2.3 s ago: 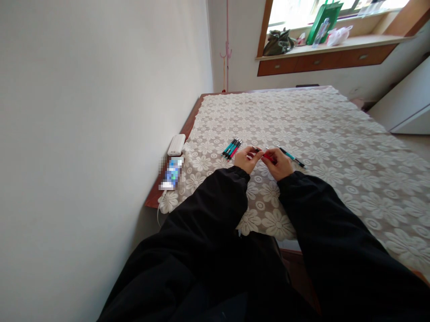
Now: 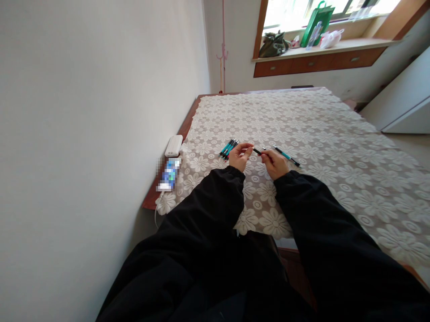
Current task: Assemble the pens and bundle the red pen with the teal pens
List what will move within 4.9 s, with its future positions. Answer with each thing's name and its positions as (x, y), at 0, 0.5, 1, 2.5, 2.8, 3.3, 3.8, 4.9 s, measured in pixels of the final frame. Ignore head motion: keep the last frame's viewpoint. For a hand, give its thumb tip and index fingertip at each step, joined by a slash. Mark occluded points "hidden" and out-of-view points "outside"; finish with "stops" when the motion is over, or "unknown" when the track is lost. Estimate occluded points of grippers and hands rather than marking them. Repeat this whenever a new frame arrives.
left hand: (256, 146)/(252, 148) (256, 146)/(250, 148) (257, 146)/(250, 149) (257, 147)/(252, 148) (256, 148)/(252, 149) (256, 145)/(250, 150) (255, 144)/(249, 148) (262, 149)/(248, 163)

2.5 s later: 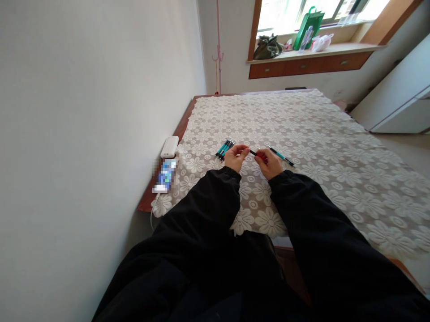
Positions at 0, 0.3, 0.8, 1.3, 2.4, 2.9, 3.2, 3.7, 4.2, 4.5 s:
red pen with black grip: (261, 157) (261, 158) (260, 157) (258, 155) (254, 156) (245, 154) stops
left hand: (253, 147)/(247, 149) (251, 148)/(248, 149) (251, 145)/(245, 150) (250, 145)/(245, 148) (257, 149)/(244, 163) (243, 142)/(235, 159) (241, 141)/(235, 159) stops
right hand: (254, 158)/(255, 155) (255, 157)/(255, 156) (255, 156)/(255, 154) (253, 157)/(256, 156) (252, 158)/(252, 158) (252, 158)/(252, 158) (252, 159)/(253, 157) (256, 156)/(255, 163) stops

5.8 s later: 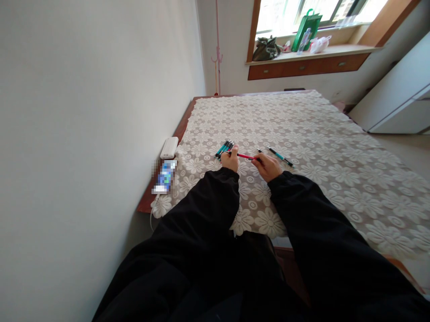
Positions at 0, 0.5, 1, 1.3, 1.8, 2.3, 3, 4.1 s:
left hand: (239, 142)/(233, 159) (239, 142)/(233, 158) (242, 145)/(235, 160) (242, 143)/(234, 160) (240, 144)/(235, 158) (241, 143)/(234, 158) (239, 143)/(233, 158) (242, 153)/(234, 162)
right hand: (251, 160)/(253, 162) (251, 160)/(253, 160) (254, 158)/(259, 169) (253, 158)/(253, 158) (253, 159)/(252, 160) (252, 159)/(253, 159) (253, 160)/(254, 165) (253, 158)/(251, 164)

